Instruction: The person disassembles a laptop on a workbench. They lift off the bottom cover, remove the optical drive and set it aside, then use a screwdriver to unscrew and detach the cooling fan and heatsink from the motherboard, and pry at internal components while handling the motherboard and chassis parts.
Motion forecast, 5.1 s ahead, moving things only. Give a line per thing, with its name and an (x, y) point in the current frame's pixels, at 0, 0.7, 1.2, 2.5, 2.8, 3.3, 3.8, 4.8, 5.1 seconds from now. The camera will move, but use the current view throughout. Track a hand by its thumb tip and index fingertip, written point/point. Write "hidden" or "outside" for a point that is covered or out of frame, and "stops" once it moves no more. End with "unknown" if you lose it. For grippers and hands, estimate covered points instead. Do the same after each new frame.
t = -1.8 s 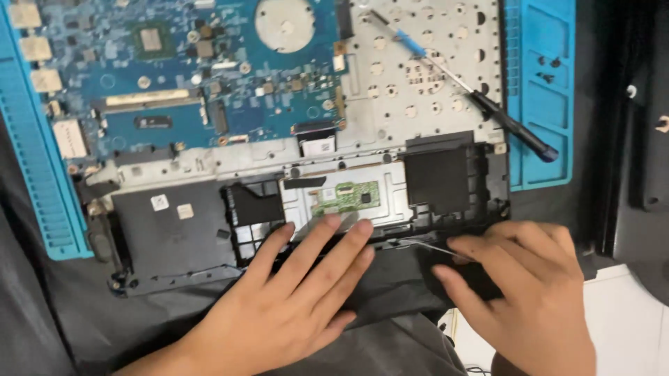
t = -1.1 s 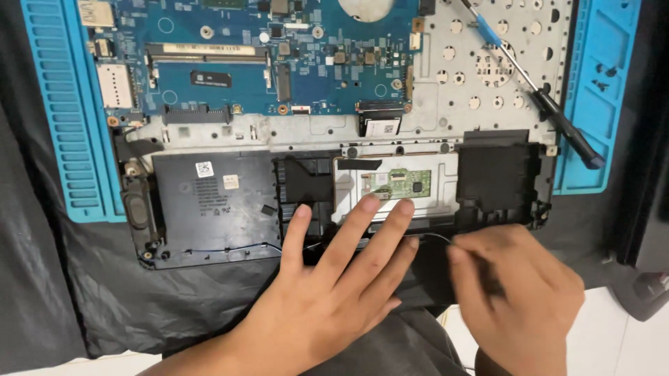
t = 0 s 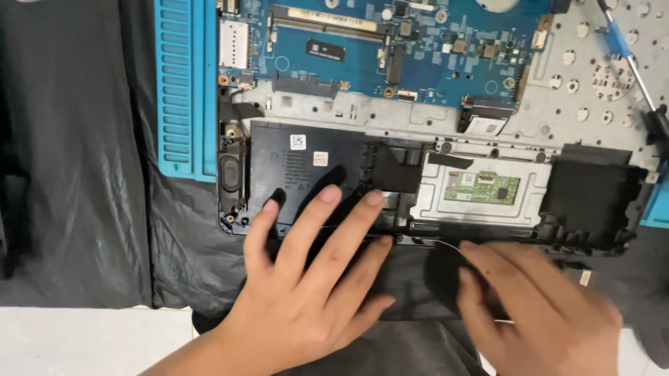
pair of black laptop speakers joined by a thin wire: (439, 243) (411, 239) (414, 254) (339, 241) (349, 233) (355, 238) (389, 229) (409, 256) (395, 278)
left hand: (382, 297)/(376, 243) (374, 306)/(367, 248) (350, 300)/(342, 246) (270, 287)/(252, 246) (257, 290)/(235, 248) (256, 283)/(232, 246) (249, 283)/(228, 244) (206, 270)/(177, 246) (201, 270)/(173, 247)
right hand: (471, 268)/(478, 250) (439, 259)/(449, 239) (457, 273)/(474, 272) (371, 255)/(373, 217) (364, 269)/(367, 224) (378, 269)/(372, 248) (426, 257)/(437, 240) (469, 293)/(485, 283) (455, 318)/(459, 308)

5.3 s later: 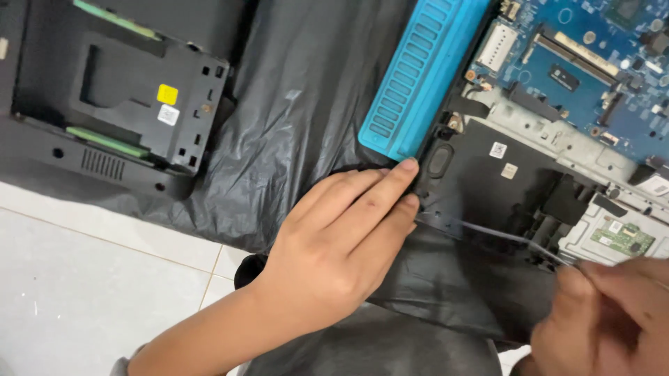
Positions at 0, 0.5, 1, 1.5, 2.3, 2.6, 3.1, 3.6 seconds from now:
pair of black laptop speakers joined by a thin wire: (507, 237) (522, 252) (515, 239) (524, 203) (480, 206) (510, 198) (600, 175) (646, 264)
left hand: (406, 223)/(406, 196) (404, 229)/(407, 190) (444, 232)/(448, 135) (465, 234)/(479, 107) (447, 236)/(494, 122) (469, 236)/(499, 151) (561, 249)/(594, 234) (636, 341)/outside
right hand: (505, 319)/(517, 321) (577, 340)/(587, 307) (500, 325)/(543, 260) (485, 228)/(533, 149) (440, 221)/(485, 155) (604, 281)/outside (584, 306)/(629, 302) (607, 325)/(636, 322)

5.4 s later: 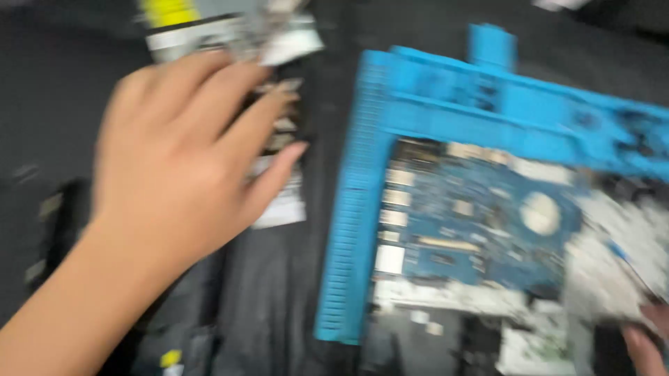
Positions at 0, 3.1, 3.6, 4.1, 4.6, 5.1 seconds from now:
pair of black laptop speakers joined by a thin wire: (267, 92) (276, 119) hidden hidden hidden hidden
black-handled screwdriver with blue tape: (640, 280) (532, 273) (619, 322) outside (659, 306) (661, 311)
left hand: (289, 158)/(276, 107) (468, 292)/(468, 282) (487, 299)/(494, 290) (527, 322)/(541, 279) (510, 331)/(531, 282) (509, 330)/(534, 284)

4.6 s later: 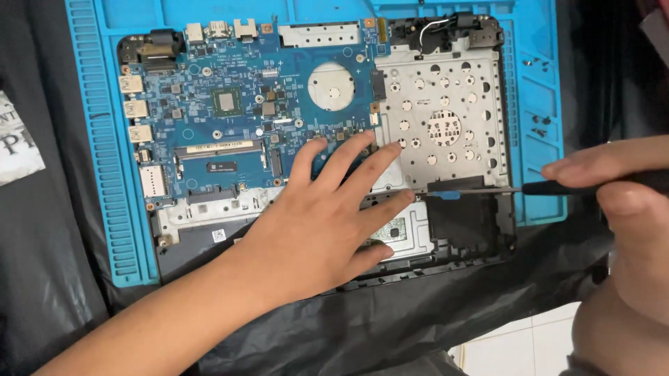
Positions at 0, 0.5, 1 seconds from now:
right hand: (628, 186)/(586, 187) (622, 197)/(582, 195) (589, 198)/(574, 194)

